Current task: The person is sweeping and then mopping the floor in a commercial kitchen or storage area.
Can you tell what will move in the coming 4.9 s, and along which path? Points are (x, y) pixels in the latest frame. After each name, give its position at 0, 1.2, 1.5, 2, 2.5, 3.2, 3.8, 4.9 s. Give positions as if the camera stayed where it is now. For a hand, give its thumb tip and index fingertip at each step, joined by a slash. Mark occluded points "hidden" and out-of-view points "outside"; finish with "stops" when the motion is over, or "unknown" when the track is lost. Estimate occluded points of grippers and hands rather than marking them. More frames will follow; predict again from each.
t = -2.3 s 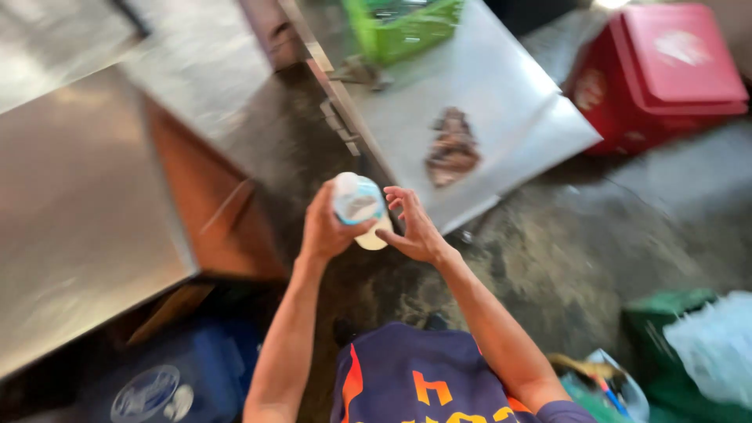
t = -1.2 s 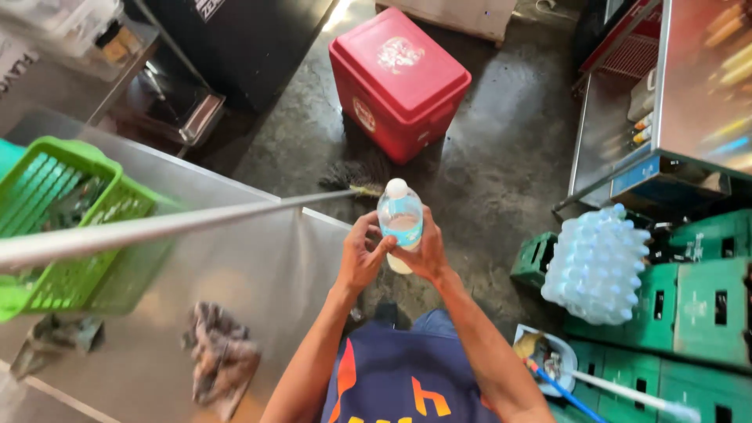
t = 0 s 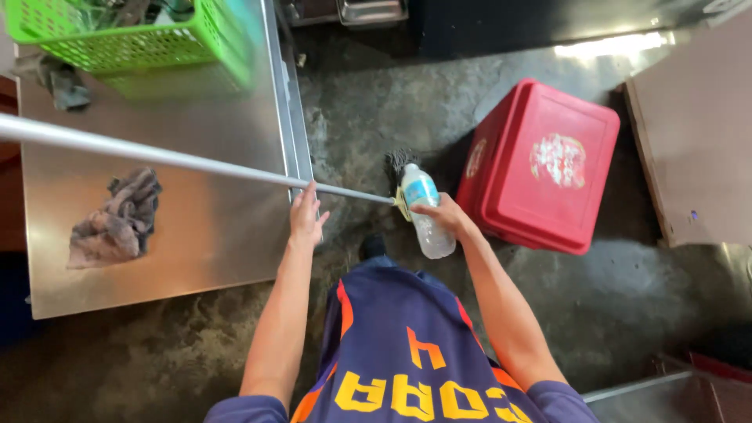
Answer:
clear plastic bottle with blue label: (427, 209) (469, 134) (514, 124) (510, 116) (438, 123) (432, 146) (431, 152) (482, 115)
string mop with metal handle: (300, 183) (408, 87) (393, 97) (396, 123) (384, 128) (377, 148) (407, 180) (430, 168)
left hand: (310, 187)/(310, 185) (424, 80)/(412, 100) (410, 91)/(400, 109) (409, 114)/(401, 132) (398, 121)/(390, 140) (388, 137)/(384, 156) (414, 166)/(414, 184) (436, 155)/(437, 172)
right hand: (412, 206)/(415, 206) (464, 125)/(469, 135) (509, 113)/(504, 123) (505, 103)/(497, 112) (430, 113)/(436, 124) (423, 141)/(430, 148) (423, 146)/(426, 154) (479, 110)/(475, 115)

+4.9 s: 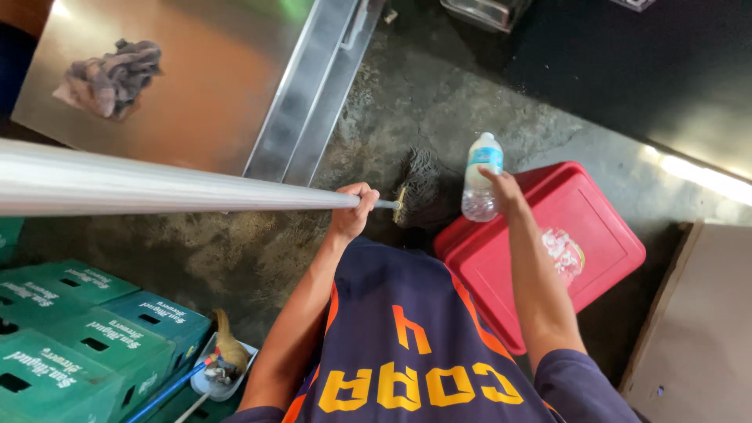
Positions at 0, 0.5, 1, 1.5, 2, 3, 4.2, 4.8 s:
clear plastic bottle with blue label: (483, 176) (261, 117) (170, 100) (162, 90) stops
string mop with metal handle: (355, 201) (254, 219) (217, 190) (280, 103) (387, 242) (388, 264) (397, 265) (400, 266)
left hand: (374, 192)/(364, 208) (274, 204)/(271, 218) (239, 179)/(231, 192) (330, 91)/(338, 90) (434, 291)/(433, 279) (386, 286)/(388, 284) (408, 284)/(407, 278) (413, 289)/(411, 283)
right hand: (480, 169)/(479, 171) (253, 144)/(264, 99) (172, 127)/(176, 64) (203, 37)/(214, 74) (430, 336)/(439, 341) (381, 305)/(391, 294) (371, 319)/(384, 326) (382, 306)/(387, 315)

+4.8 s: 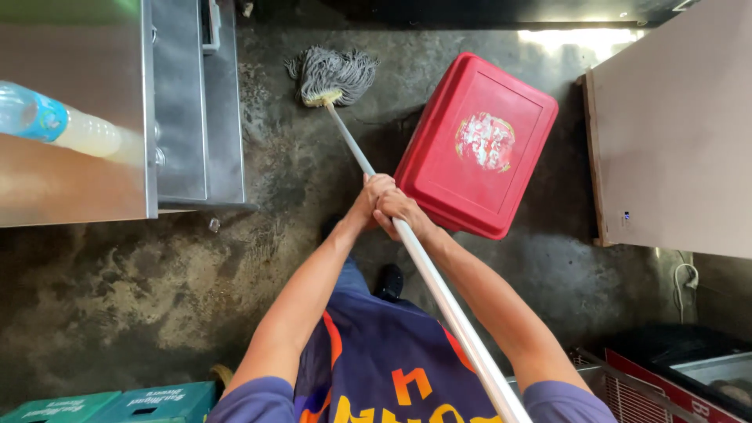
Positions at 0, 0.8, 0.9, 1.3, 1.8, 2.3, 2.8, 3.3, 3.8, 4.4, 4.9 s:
string mop with metal handle: (372, 179) (349, 88) (349, 91) (361, 140) (381, 189) (363, 128) (321, 34) (334, 47) (408, 129) (386, 101) (404, 150)
left hand: (395, 198)/(392, 196) (365, 109)/(363, 111) (365, 110)/(362, 111) (376, 155)/(373, 156) (390, 191)/(390, 200) (379, 148)/(377, 147) (337, 62)/(339, 56) (360, 88)/(347, 84) (430, 151)/(416, 156) (401, 124)/(392, 123) (424, 178)/(413, 175)
right hand: (375, 213)/(383, 218) (351, 121)/(357, 120) (351, 125)/(357, 124) (366, 180)/(373, 180) (386, 235)/(393, 234) (371, 167)/(377, 164) (327, 71)/(330, 66) (342, 93)/(357, 94) (410, 170)/(427, 174) (394, 125)/(402, 131) (413, 187)/(431, 188)

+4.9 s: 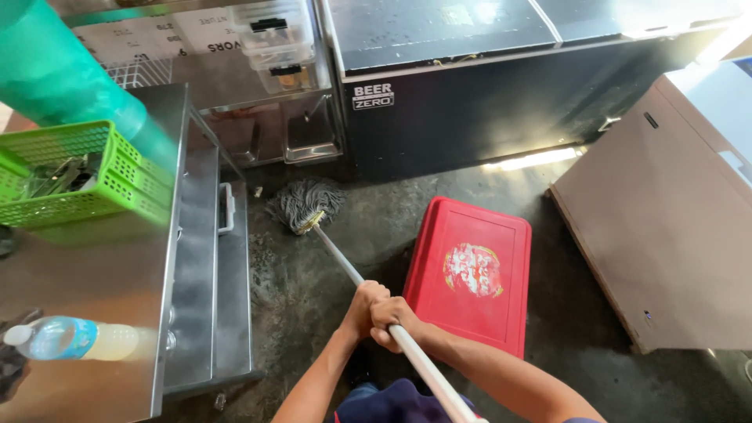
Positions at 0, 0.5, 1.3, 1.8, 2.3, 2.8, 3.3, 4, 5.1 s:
string mop with metal handle: (364, 288) (332, 251) (349, 290) (348, 282) (344, 275) (350, 275) (349, 280) (349, 299) (380, 305)
left hand: (393, 307)/(381, 306) (354, 264)/(350, 269) (372, 302)/(365, 302) (362, 277)/(360, 292) (361, 272)/(359, 283) (365, 275)/(369, 284) (371, 286)/(370, 291) (372, 305)/(370, 311) (407, 316)/(401, 318)
right hand: (375, 326)/(392, 324) (339, 282)/(348, 285) (359, 331)/(374, 331) (359, 325)/(372, 324) (352, 313)/(367, 314) (370, 313)/(383, 312) (366, 318)/(377, 317) (365, 349)/(381, 341) (406, 350)/(417, 347)

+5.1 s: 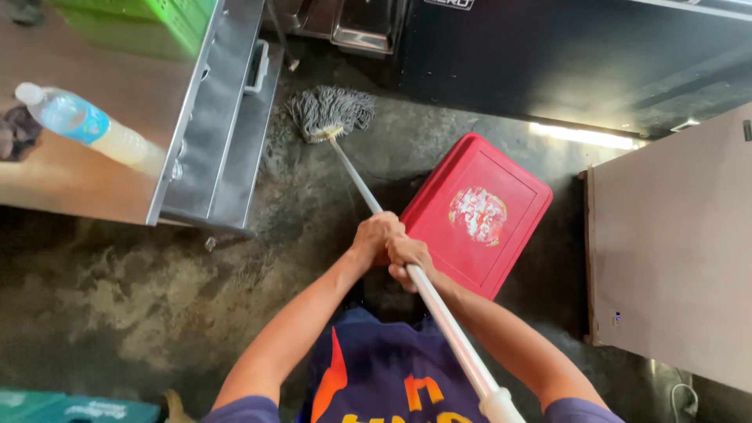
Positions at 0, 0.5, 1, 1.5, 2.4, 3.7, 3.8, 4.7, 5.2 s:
string mop with metal handle: (381, 217) (404, 221) (420, 213) (398, 209) (375, 191) (397, 258) (388, 240) (408, 292) (381, 258)
left hand: (401, 241)/(395, 240) (422, 232)/(415, 237) (438, 229)/(432, 230) (430, 222)/(418, 232) (396, 209)/(391, 205) (428, 271)/(417, 272) (417, 261)/(409, 258) (437, 300)/(430, 304) (409, 263)/(404, 267)
right hand: (390, 263)/(402, 265) (428, 267)/(438, 266) (445, 256)/(455, 255) (435, 258)/(442, 257) (406, 239)/(415, 232) (427, 310)/(441, 307) (415, 292)/(427, 290) (445, 347)/(458, 344) (419, 308)/(426, 304)

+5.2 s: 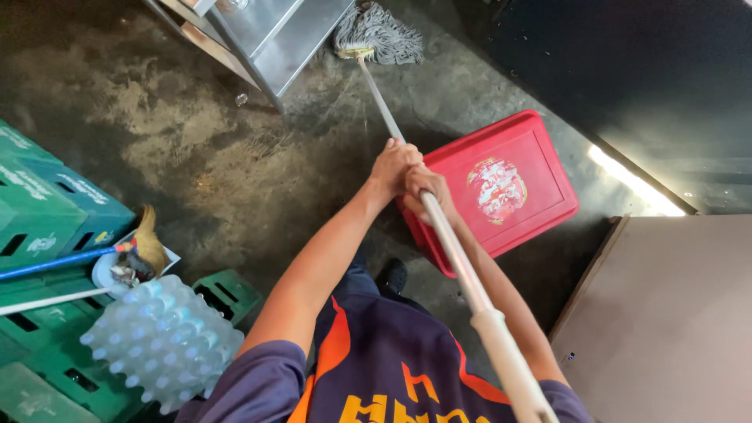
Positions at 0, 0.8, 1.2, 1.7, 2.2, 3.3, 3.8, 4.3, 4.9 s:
string mop with metal handle: (401, 145) (398, 147) (416, 209) (383, 165) (386, 200) (389, 200) (416, 247) (380, 182) (412, 241)
left hand: (421, 172)/(414, 174) (417, 175)/(411, 176) (433, 235)/(427, 235) (397, 184)/(391, 192) (407, 217)/(400, 221) (405, 216)/(401, 212) (439, 266)/(429, 268) (401, 193)/(395, 199) (428, 258)/(422, 261)
right hand: (411, 202)/(420, 199) (406, 201)/(419, 200) (426, 278)/(442, 274) (383, 224)/(395, 219) (392, 260)/(404, 258) (403, 258)/(412, 257) (432, 323)/(454, 316) (394, 231)/(403, 230) (424, 300)/(441, 302)

